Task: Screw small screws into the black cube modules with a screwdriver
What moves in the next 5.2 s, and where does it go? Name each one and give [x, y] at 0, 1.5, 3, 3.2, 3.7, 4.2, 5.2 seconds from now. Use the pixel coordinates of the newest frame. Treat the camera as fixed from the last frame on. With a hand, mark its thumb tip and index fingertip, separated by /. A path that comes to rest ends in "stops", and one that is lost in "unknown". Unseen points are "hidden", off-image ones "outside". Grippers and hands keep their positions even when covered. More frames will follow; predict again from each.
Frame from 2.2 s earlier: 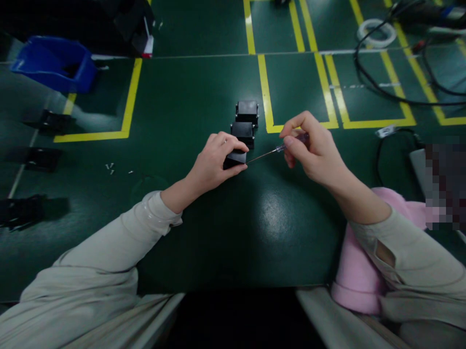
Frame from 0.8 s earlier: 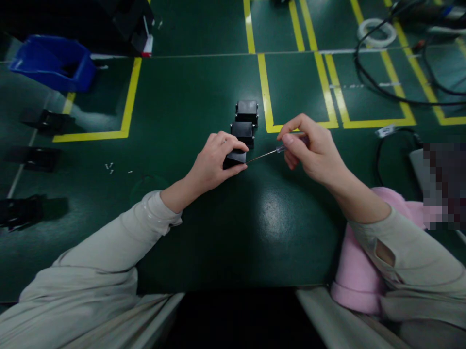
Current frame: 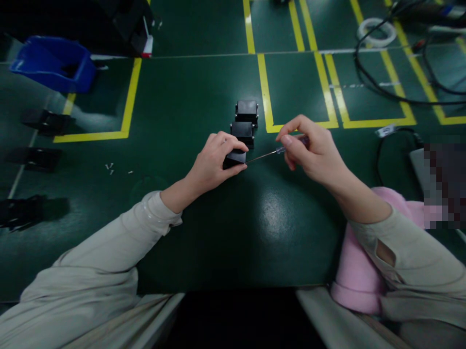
right hand: [279, 138]/[282, 141] [278, 130]/[290, 138] [282, 125]/[275, 131] [285, 128]/[275, 126] [280, 130]/[276, 137] [277, 130]/[276, 137] [279, 128]/[278, 133]

